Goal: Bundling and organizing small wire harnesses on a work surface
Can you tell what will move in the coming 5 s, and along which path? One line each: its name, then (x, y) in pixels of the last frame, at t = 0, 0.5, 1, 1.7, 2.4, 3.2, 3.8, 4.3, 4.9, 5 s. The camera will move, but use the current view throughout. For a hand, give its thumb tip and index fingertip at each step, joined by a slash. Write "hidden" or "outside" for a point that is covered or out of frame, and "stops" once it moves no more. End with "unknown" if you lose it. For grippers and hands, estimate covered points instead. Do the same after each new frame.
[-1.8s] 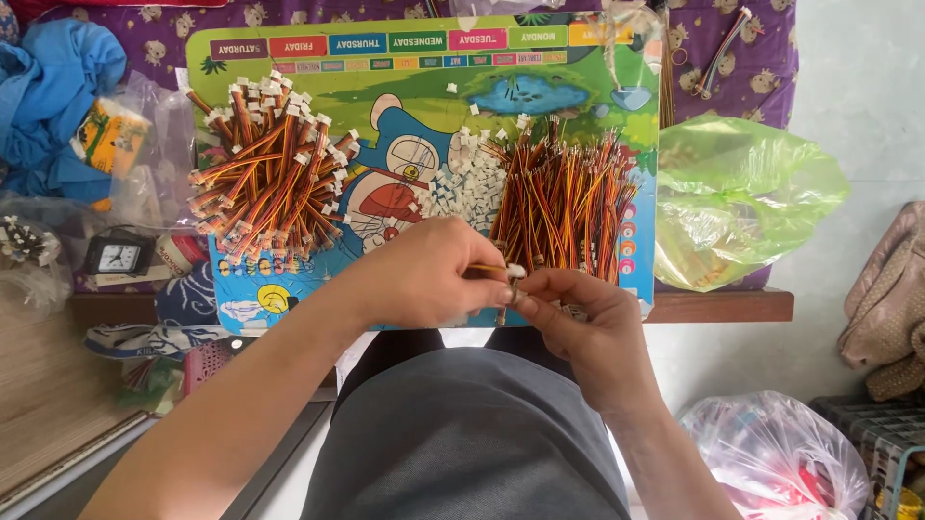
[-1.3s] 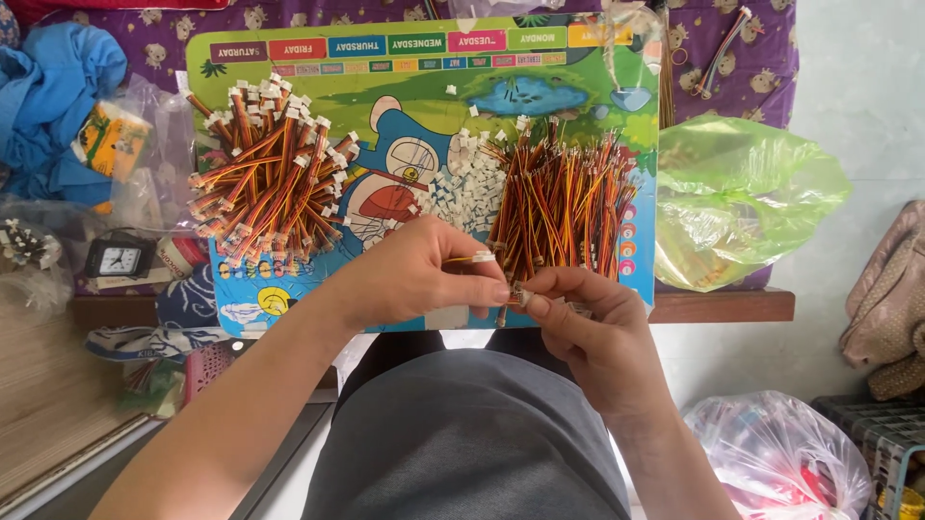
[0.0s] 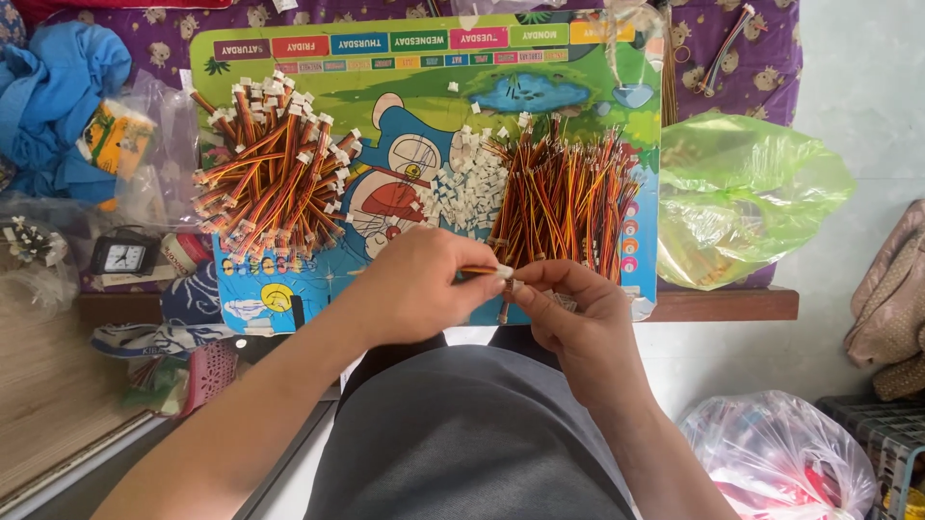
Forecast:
small bundle of wire harnesses with white plugs: (486, 270) (493, 280) (467, 257) (509, 268) (464, 274) (459, 222) (474, 259) (478, 264) (487, 281) (487, 285)
red, yellow and black wire harness: hidden hidden hidden (547, 233) (535, 257) (473, 309) (516, 280) (523, 286) (526, 308) (526, 312)
handful of small white connectors: (562, 300) (556, 310) hidden hidden hidden hidden (563, 296) (574, 316) hidden hidden
left hand: (494, 274)/(489, 300) (499, 285)/(480, 311) (471, 251)/(484, 291) (544, 283)/(531, 301) (509, 250)/(519, 268) (523, 237)/(526, 251) (527, 272)/(521, 299) (525, 299)/(513, 320) (535, 328)/(525, 343) (531, 333)/(518, 349)
right hand: (515, 295)/(517, 284) (514, 301)/(514, 294) (610, 255)/(597, 265) (546, 301)/(541, 305) (543, 304)/(556, 317) (550, 272)/(534, 301) (568, 274)/(540, 231) (553, 295)/(540, 273) (538, 317)/(527, 280) (534, 315)/(520, 287)

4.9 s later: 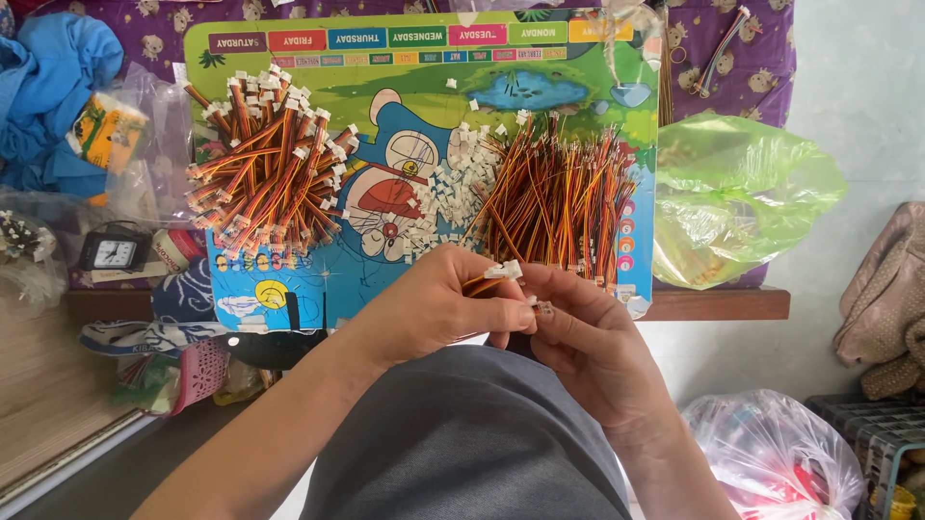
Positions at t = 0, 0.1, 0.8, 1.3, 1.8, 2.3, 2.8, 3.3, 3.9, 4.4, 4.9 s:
small bundle of wire harnesses with white plugs: (487, 279) (488, 283) (481, 272) (483, 273) (486, 275) (498, 292) (490, 280) (444, 233) (466, 273) (438, 281) (429, 245)
red, yellow and black wire harness: hidden hidden hidden hidden hidden hidden hidden hidden (498, 264) (494, 290) (471, 286)
left hand: (536, 326)/(525, 341) (532, 330)/(518, 347) (513, 327)/(511, 334) (511, 326)/(510, 336) (505, 322)/(500, 331) (506, 306)/(499, 338) (497, 302)/(480, 334) (464, 224)/(464, 259) (499, 290)/(486, 313) (497, 271)/(502, 289) (497, 234)/(496, 238)
right hand: (537, 315)/(526, 279) (533, 314)/(519, 286) (541, 321)/(533, 297) (537, 319)/(532, 298) (533, 321)/(527, 296) (533, 308)/(532, 291) (516, 307)/(514, 293) (548, 275)/(551, 277) (505, 311)/(507, 321) (473, 347)/(498, 352) (450, 345)/(447, 354)

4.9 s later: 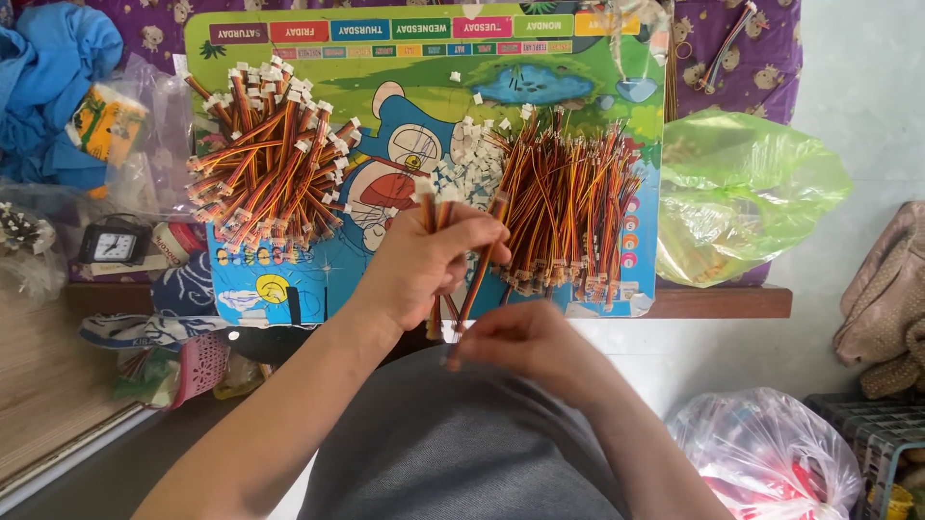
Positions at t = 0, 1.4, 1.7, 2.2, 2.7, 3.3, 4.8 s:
small bundle of wire harnesses with white plugs: (435, 238) (475, 261) (482, 263) (490, 268) (493, 268) (503, 266) (486, 223)
red, yellow and black wire harness: (477, 280) (515, 284) (526, 287) (529, 294) (529, 290) (528, 289) hidden
handful of small white connectors: hidden (565, 293) (560, 287) (557, 293) (585, 294) (577, 295) hidden
left hand: (504, 228)/(503, 232) (502, 296)/(506, 304) (508, 304)/(514, 307) (515, 306)/(518, 308) (514, 307)/(505, 316) (517, 297)/(501, 313) (502, 232)/(500, 262)
right hand: (455, 340)/(452, 348) (574, 252)/(544, 261) (568, 276)/(550, 255) (558, 292)/(544, 269) (551, 297)/(547, 276) (553, 293)/(545, 274) (574, 275)/(584, 286)

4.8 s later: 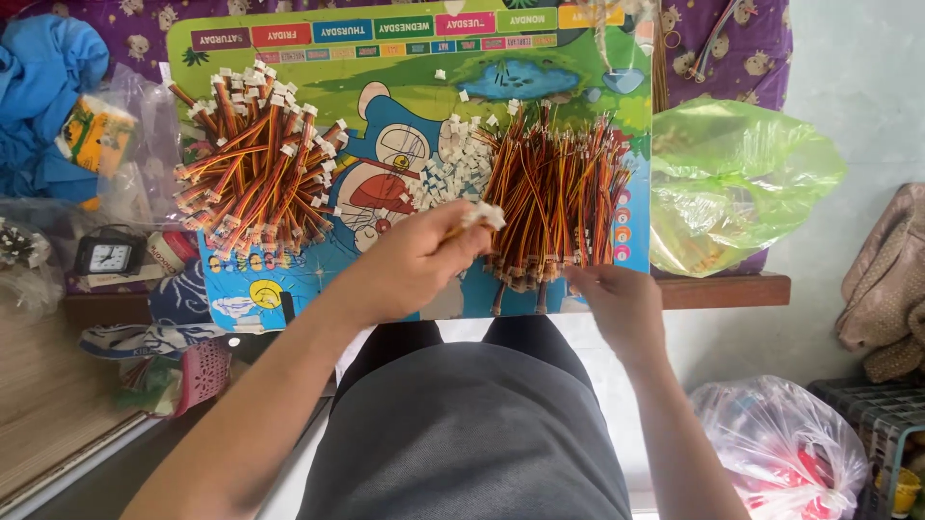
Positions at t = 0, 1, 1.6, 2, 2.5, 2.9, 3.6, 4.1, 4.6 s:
small bundle of wire harnesses with white plugs: (470, 222) (425, 230) (474, 263) (471, 269) (455, 263) (469, 278) (479, 278) (489, 280) (489, 285)
red, yellow and black wire harness: hidden (483, 253) (522, 268) (520, 270) (507, 275) (513, 297) (523, 309) stops
left hand: (486, 232)/(486, 261) (479, 201)/(491, 208) (538, 283)/(512, 306) (514, 288)/(511, 305) (495, 287)/(486, 303) (508, 319)/(498, 327) (515, 324)/(511, 330) (519, 323)/(521, 328) (510, 326)/(512, 331)
right hand: (566, 272)/(577, 282) (480, 346)/(496, 363) (553, 262)/(530, 254) (541, 270)/(525, 271) (557, 281)/(540, 244) (563, 279)/(523, 256) (562, 294)/(544, 285) (558, 293)/(532, 284) (549, 312)/(537, 287)

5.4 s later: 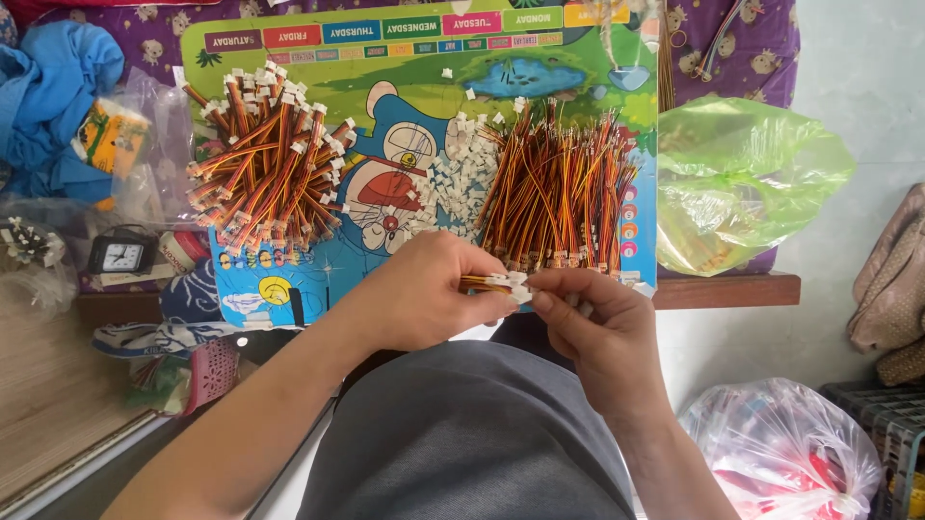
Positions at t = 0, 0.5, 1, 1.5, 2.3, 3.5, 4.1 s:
small bundle of wire harnesses with white plugs: (497, 285) (501, 278) (457, 241) (488, 262) (429, 217) (476, 258) (480, 265)
red, yellow and black wire harness: hidden hidden hidden (541, 227) (478, 266) (516, 282) (523, 291)
handful of small white connectors: (577, 303) (568, 307) hidden hidden hidden (555, 274) hidden
left hand: (505, 298)/(497, 321) (503, 296)/(487, 320) (467, 244)/(484, 277) (521, 277)/(483, 306) (501, 206)/(505, 221) (514, 297)/(506, 317) (512, 315)/(511, 321)
right hand: (535, 300)/(534, 285) (528, 300)/(528, 287) (580, 255)/(578, 258) (561, 274)/(569, 298) (492, 340)/(475, 332) (569, 257)/(548, 236) (560, 268)/(535, 266)

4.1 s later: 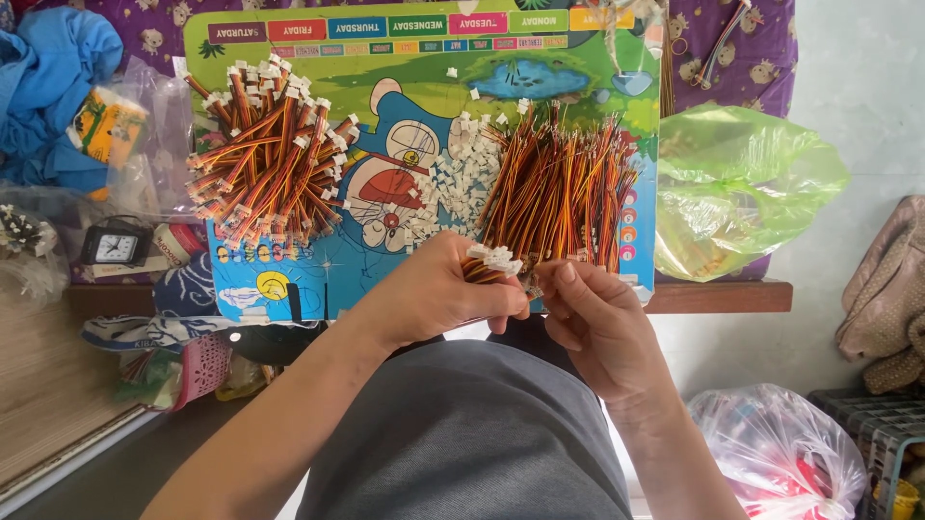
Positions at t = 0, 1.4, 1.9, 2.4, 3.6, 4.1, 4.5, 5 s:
small bundle of wire harnesses with white plugs: (487, 264) (499, 276) (502, 276) (504, 277) (506, 280) (494, 286) stops
red, yellow and black wire harness: (529, 292) (528, 315) (530, 315) (531, 315) (523, 314) (525, 308) (520, 313) hidden
left hand: (518, 315)/(517, 321) (519, 328)/(520, 329) (521, 328)/(521, 332) (522, 329)/(523, 333) (512, 329)/(500, 338) (517, 315)/(499, 337) (509, 309)/(482, 329) (507, 304)/(488, 330)
right hand: (564, 269)/(539, 267) (552, 320)/(547, 297) (555, 319)/(548, 298) (552, 318)/(548, 299) (540, 324)/(537, 306) (538, 317)/(536, 302) (536, 320)/(536, 305) (531, 311)/(531, 298)

